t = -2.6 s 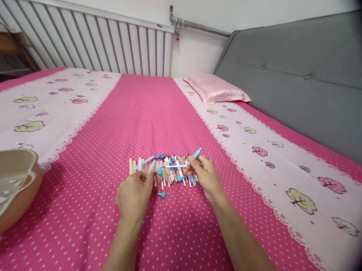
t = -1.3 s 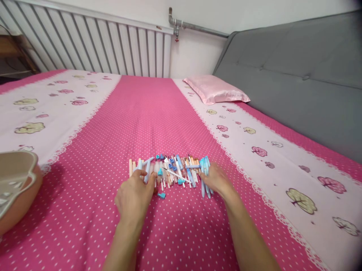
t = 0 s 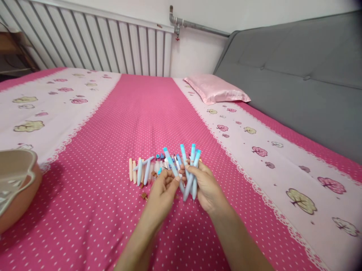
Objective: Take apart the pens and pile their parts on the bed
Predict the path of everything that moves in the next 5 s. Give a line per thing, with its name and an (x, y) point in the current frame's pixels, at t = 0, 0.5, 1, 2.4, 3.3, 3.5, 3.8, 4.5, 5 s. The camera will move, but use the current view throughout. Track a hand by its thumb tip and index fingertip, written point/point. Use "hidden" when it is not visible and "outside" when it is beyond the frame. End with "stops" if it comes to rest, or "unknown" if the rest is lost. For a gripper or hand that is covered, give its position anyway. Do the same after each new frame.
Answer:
pale blue pen with turquoise cap: (174, 169) (182, 168) (183, 167) (187, 162) (164, 171) (163, 173) (147, 170) (151, 171) (150, 171)
pale blue pen with turquoise cap: (186, 166) (195, 169) (196, 169) (204, 164) (209, 164) (205, 163) (207, 162) (207, 161) (189, 169)
pale blue pen with turquoise cap: (192, 175) (200, 177) (199, 176) (207, 173) (214, 170) (212, 171) (213, 167) (212, 164) (195, 177)
white pen refill: hidden hidden hidden hidden hidden hidden (163, 170) (145, 193) (145, 193)
left hand: (182, 175)/(179, 178) (182, 180)/(178, 179) (182, 179)/(178, 177) (181, 175)/(175, 174) (159, 168)/(152, 189) (157, 167)/(150, 188) (138, 164)/(137, 182) (152, 169)/(144, 172) (194, 186)/(187, 185)
right hand: (186, 165)/(189, 163) (182, 163)/(186, 165) (182, 164)/(187, 165) (195, 156)/(194, 156) (199, 162)/(202, 166) (198, 165)/(201, 168) (201, 164)/(206, 170) (202, 162)/(207, 169) (188, 157)/(185, 168)

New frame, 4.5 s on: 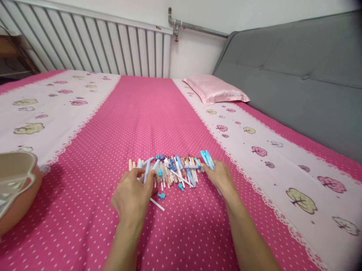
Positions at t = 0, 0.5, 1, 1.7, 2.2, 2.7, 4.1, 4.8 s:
pale blue pen with turquoise cap: (206, 162) (189, 170) (180, 168) (187, 171) (187, 162) (185, 165) (172, 168) (158, 169)
pale blue pen with turquoise cap: (212, 164) (194, 177) (199, 174) (205, 175) (208, 172) (207, 173) (219, 169) (211, 163)
pale blue pen with blue cap: hidden hidden (196, 168) (203, 163) (206, 162) (206, 160) (219, 153) (203, 160)
left hand: (152, 170)/(144, 173) (194, 187)/(187, 186) (187, 180)/(181, 183) (186, 179)/(187, 190) (179, 173)/(176, 180) (185, 178)/(174, 174) (164, 166)/(165, 184) (152, 167)/(148, 182)
right hand: (202, 162)/(206, 169) (188, 158)/(184, 169) (192, 155)/(191, 162) (189, 162)/(190, 166) (195, 155)/(192, 157) (194, 156)/(191, 158) (205, 153)/(207, 158) (199, 167)/(206, 171)

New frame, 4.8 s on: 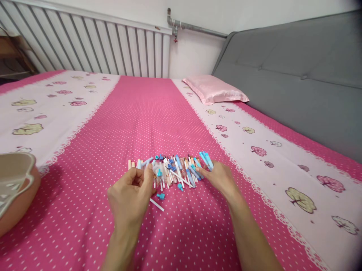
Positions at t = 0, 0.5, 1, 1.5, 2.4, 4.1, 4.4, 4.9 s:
pale blue pen with turquoise cap: (157, 169) (161, 174) (148, 168) (155, 168) stops
pale blue pen with turquoise cap: (210, 163) (199, 175) (213, 169) (201, 167) (178, 171) (185, 164) (185, 164) (179, 168)
pale blue pen with blue cap: (202, 160) (191, 166) (206, 161) (203, 163) (195, 167) (203, 165) (204, 162) (209, 159)
pale blue pen with turquoise cap: hidden hidden hidden hidden (199, 177) (205, 174) (207, 173) (212, 170)
white pen refill: hidden (176, 173) (187, 165) (181, 169) hidden hidden hidden hidden
left hand: (151, 167)/(148, 183) (150, 166)/(149, 185) (140, 163)/(141, 177) (157, 172)/(147, 186) (182, 180)/(180, 186) unknown
right hand: (198, 167)/(205, 171) (180, 175)/(176, 170) (197, 167)/(196, 167) (188, 172)/(190, 175) (184, 161)/(181, 162) (191, 158)/(186, 159) (193, 157)/(189, 157) (199, 154)/(195, 154)

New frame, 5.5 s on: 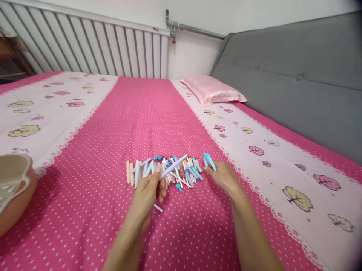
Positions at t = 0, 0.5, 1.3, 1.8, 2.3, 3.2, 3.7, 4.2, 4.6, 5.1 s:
pale blue pen with turquoise cap: (173, 167) (180, 175) (155, 170) (155, 173) (155, 173) (155, 173) hidden hidden hidden hidden
pale blue pen with blue cap: (206, 160) (202, 162) (198, 160) (187, 171) (180, 167) (185, 163) (184, 164) (179, 170) (163, 165) (159, 171)
pale blue pen with turquoise cap: (212, 163) (210, 173) (203, 166) (193, 177) (201, 174) (205, 171) (205, 172) (209, 171) (228, 164) (199, 173)
white pen refill: hidden hidden hidden hidden hidden hidden hidden (191, 162) (205, 154) (184, 169)
left hand: (161, 167)/(165, 187) (174, 172)/(170, 193) (159, 174)/(151, 190) (192, 184)/(193, 188) (182, 181)/(178, 187) (179, 175)/(175, 179) (182, 178)/(173, 174) (170, 170)/(172, 187) (157, 168)/(158, 181) (165, 173)/(156, 180)
right hand: (205, 167)/(209, 175) (193, 163)/(193, 169) (191, 167)/(195, 172) (187, 158)/(176, 162) (186, 161)/(182, 166) (191, 159)/(185, 159) (193, 158)/(187, 160) (200, 152)/(196, 153) (218, 147)/(216, 149) (186, 161)/(184, 164)

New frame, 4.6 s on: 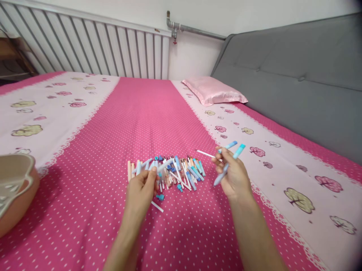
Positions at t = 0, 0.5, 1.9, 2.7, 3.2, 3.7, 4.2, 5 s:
pale blue pen with turquoise cap: (229, 165) (200, 174) (190, 174) (187, 170) (187, 167) (187, 167) (186, 167) (159, 164)
white pen refill: (206, 154) (185, 170) hidden hidden hidden hidden hidden hidden
left hand: (158, 168)/(159, 181) (166, 173)/(157, 180) (191, 188)/(185, 188) (188, 183)/(185, 199) (177, 173)/(182, 177) (175, 171)/(183, 192) (176, 172)/(179, 188) (155, 165)/(159, 180)
right hand: (219, 147)/(217, 149) (187, 161)/(185, 165) (192, 157)/(179, 165) (186, 166)/(191, 173) (192, 161)/(186, 160) (194, 160)/(189, 159) (196, 157)/(192, 156) (217, 148)/(216, 148)

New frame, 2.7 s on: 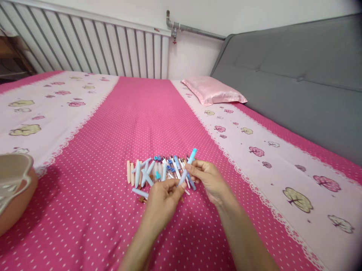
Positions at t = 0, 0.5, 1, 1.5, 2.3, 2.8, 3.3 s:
pale blue pen with turquoise cap: (186, 170) (186, 166) (186, 166) (186, 167) (159, 164) (160, 168) (160, 172)
white pen refill: hidden hidden hidden hidden (203, 154) (183, 172) hidden
left hand: (187, 183)/(185, 199) (177, 172)/(182, 177) (174, 170)/(183, 191) (175, 172)/(178, 187) (155, 165)/(159, 180) (163, 171)/(159, 183) (144, 165)/(138, 172)
right hand: (185, 165)/(190, 173) (191, 161)/(186, 160) (193, 160)/(188, 159) (196, 157)/(191, 156) (217, 148)/(215, 148) (184, 165)/(180, 166) (206, 166)/(209, 175)

